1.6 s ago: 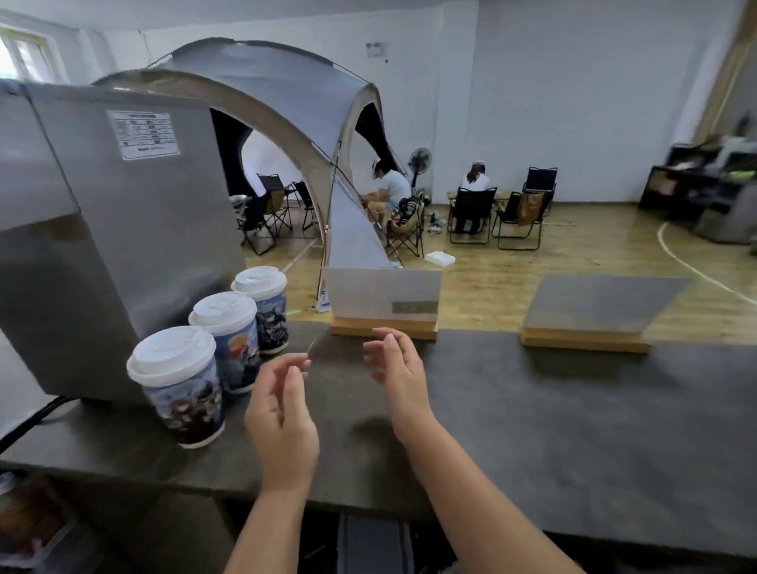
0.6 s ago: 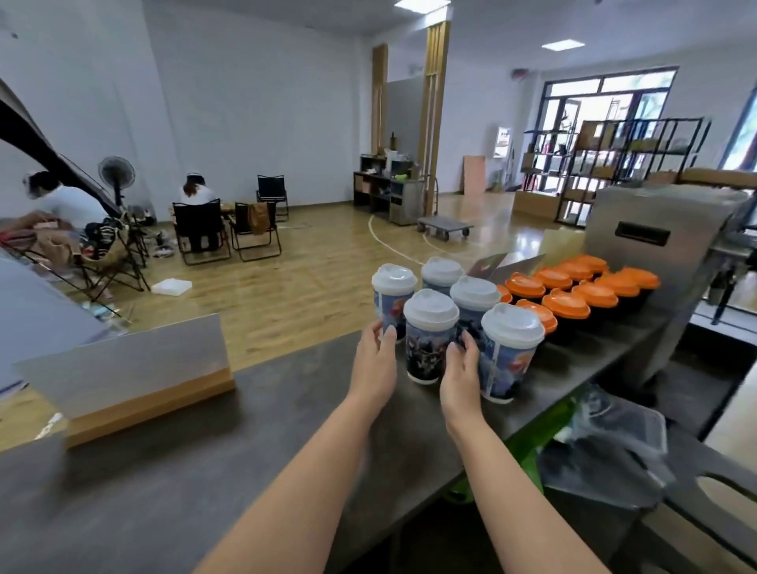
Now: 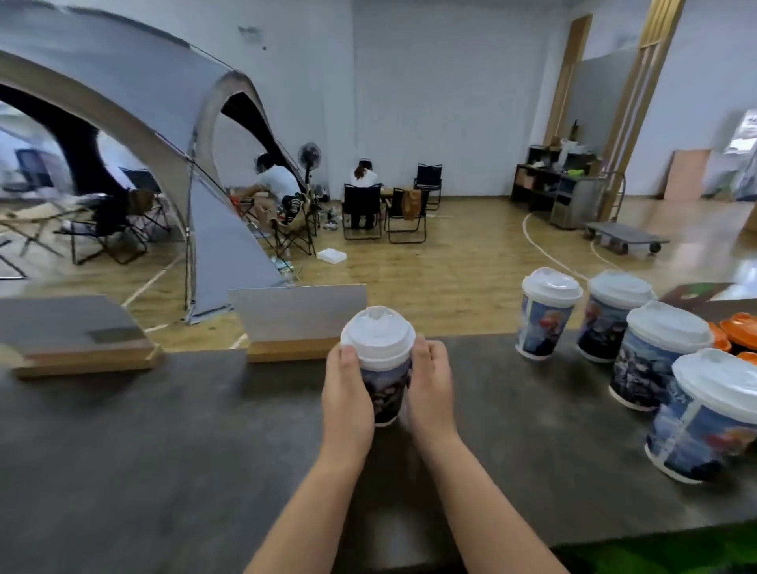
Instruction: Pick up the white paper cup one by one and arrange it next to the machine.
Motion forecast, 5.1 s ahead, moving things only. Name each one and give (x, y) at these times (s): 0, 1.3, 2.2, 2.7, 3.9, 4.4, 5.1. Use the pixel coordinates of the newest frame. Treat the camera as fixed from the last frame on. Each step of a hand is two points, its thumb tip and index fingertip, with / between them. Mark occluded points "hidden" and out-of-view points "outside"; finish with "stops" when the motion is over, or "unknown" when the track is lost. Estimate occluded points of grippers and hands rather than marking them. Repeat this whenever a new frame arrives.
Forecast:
white-lidded printed paper cup: (381, 365) (152, 415) (141, 416) (134, 418) (67, 415) outside outside
left hand: (346, 346)/(366, 340) (90, 382)/(124, 356) (88, 392)/(122, 359) (96, 381)/(116, 361) outside/(3, 401) outside outside
right hand: (417, 335)/(407, 352) (175, 373)/(162, 368) (159, 372)/(144, 356) (146, 364)/(131, 347) (47, 470)/(99, 383) outside outside

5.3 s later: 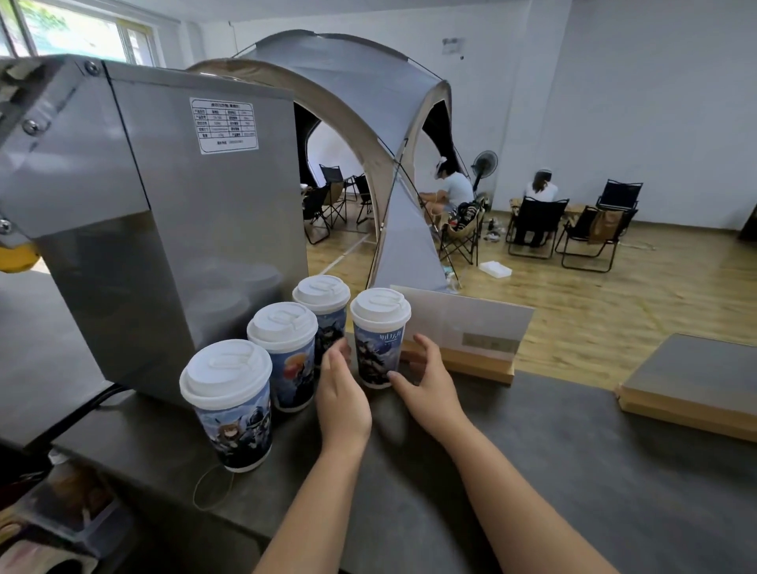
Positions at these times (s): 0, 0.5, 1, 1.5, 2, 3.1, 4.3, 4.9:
left hand: (331, 347)/(347, 335) (480, 374)/(513, 372) outside outside outside (695, 423)/(696, 399) outside outside
right hand: (388, 373)/(412, 334) (651, 421)/(624, 414) outside unknown

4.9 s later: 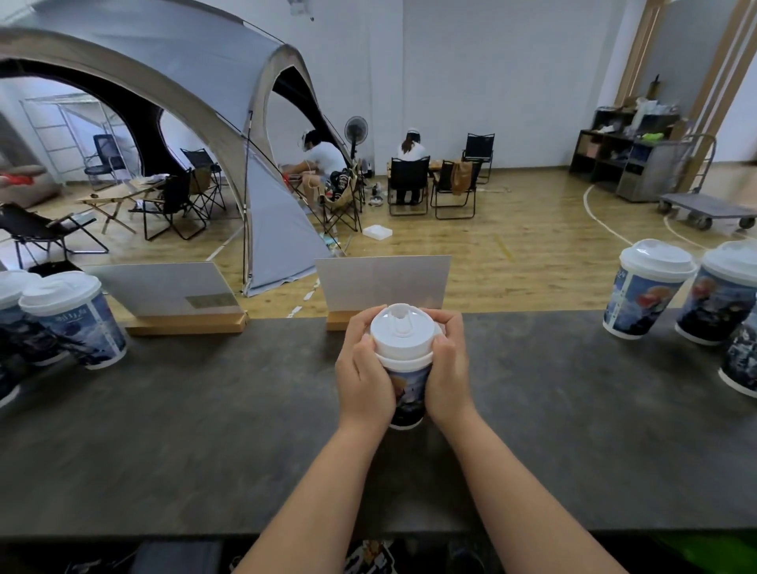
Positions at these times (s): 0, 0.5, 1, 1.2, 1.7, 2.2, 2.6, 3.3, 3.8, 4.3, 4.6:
white-lidded printed paper cup: (403, 365) (413, 362) (412, 348) (412, 349) (271, 377) (44, 365) (21, 360) (29, 368) stops
left hand: (368, 333)/(387, 312) (366, 317)/(384, 305) (370, 331)/(386, 310) (371, 331)/(387, 309) (195, 338)/(234, 334) outside outside outside (131, 348)/(152, 344) (431, 386)/(452, 398) (589, 392)/(625, 407)
right hand: (426, 333)/(418, 318) (434, 335)/(424, 316) (438, 330)/(418, 316) (439, 330)/(421, 316) (249, 401)/(282, 328) (3, 396)/(42, 313) outside/(1, 318) (25, 399)/(49, 350) (241, 368)/(225, 366) (519, 422)/(499, 411) outside

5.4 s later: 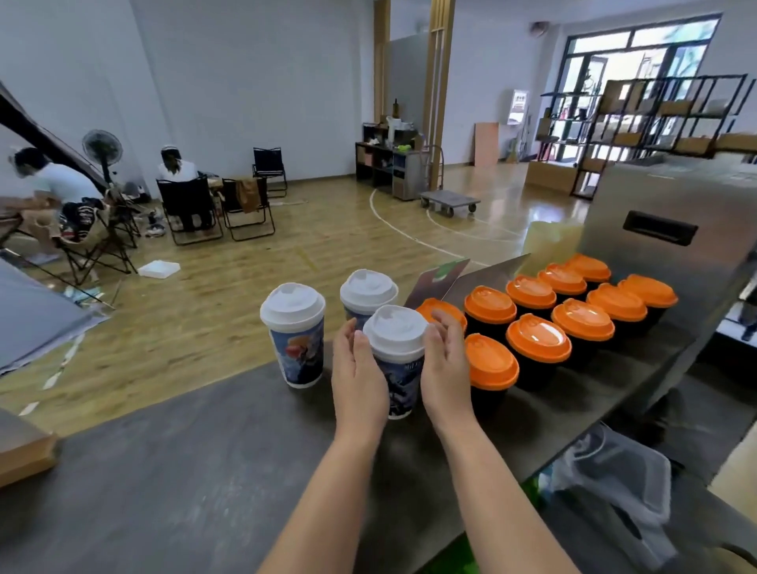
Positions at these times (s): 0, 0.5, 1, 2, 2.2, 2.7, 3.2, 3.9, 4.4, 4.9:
white-lidded printed paper cup: (396, 359) (370, 406) (141, 568) outside outside outside outside outside outside outside
left hand: (357, 331)/(359, 316) (332, 386)/(349, 361) outside/(65, 553) outside outside outside outside outside outside outside
right hand: (430, 323)/(430, 306) (410, 368)/(388, 347) (172, 518)/(132, 490) outside outside outside outside outside outside outside

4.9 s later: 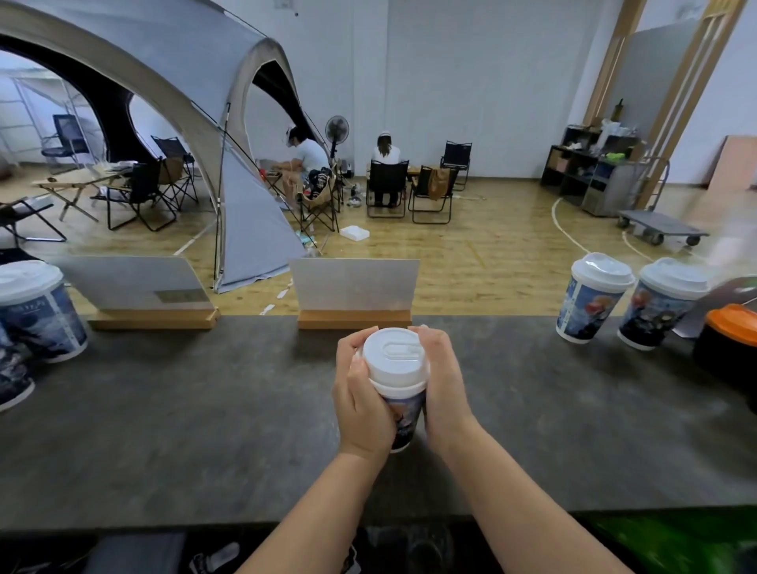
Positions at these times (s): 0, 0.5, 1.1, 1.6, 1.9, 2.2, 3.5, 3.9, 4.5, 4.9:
white-lidded printed paper cup: (396, 387) (396, 388) (395, 388) (393, 387) (375, 386) (261, 415) outside outside outside outside
left hand: (357, 352)/(377, 334) (380, 331)/(386, 334) (391, 344)/(389, 330) (354, 341)/(366, 324) (338, 373)/(354, 355) (193, 421)/(222, 386) outside outside outside outside
right hand: (412, 329)/(399, 335) (414, 330)/(403, 336) (421, 337)/(405, 337) (418, 347)/(401, 333) (396, 348)/(379, 330) (281, 381)/(261, 357) outside outside outside outside

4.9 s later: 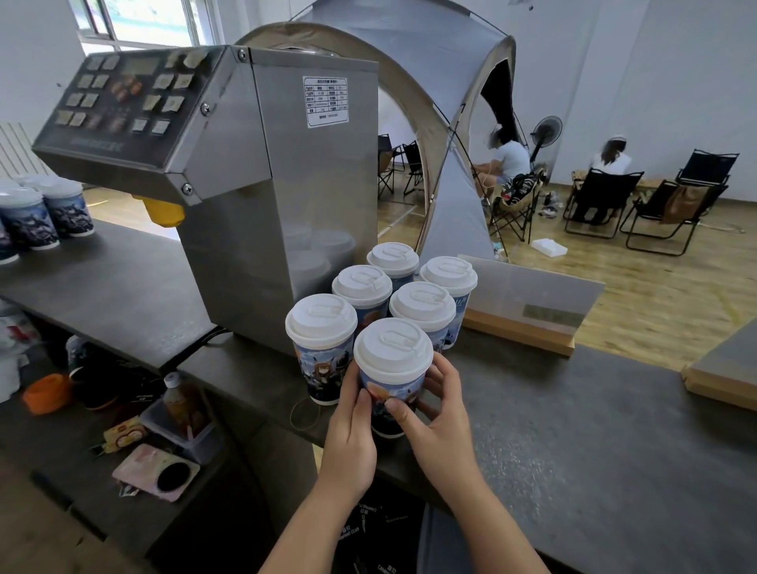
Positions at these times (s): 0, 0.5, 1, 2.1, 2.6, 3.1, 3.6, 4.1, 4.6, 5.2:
left hand: (368, 389)/(365, 351) (323, 400)/(331, 363) (540, 455)/(588, 457) outside outside outside outside outside outside outside
right hand: (386, 405)/(422, 353) (417, 405)/(452, 358) (732, 527)/(697, 501) outside outside outside outside outside outside outside

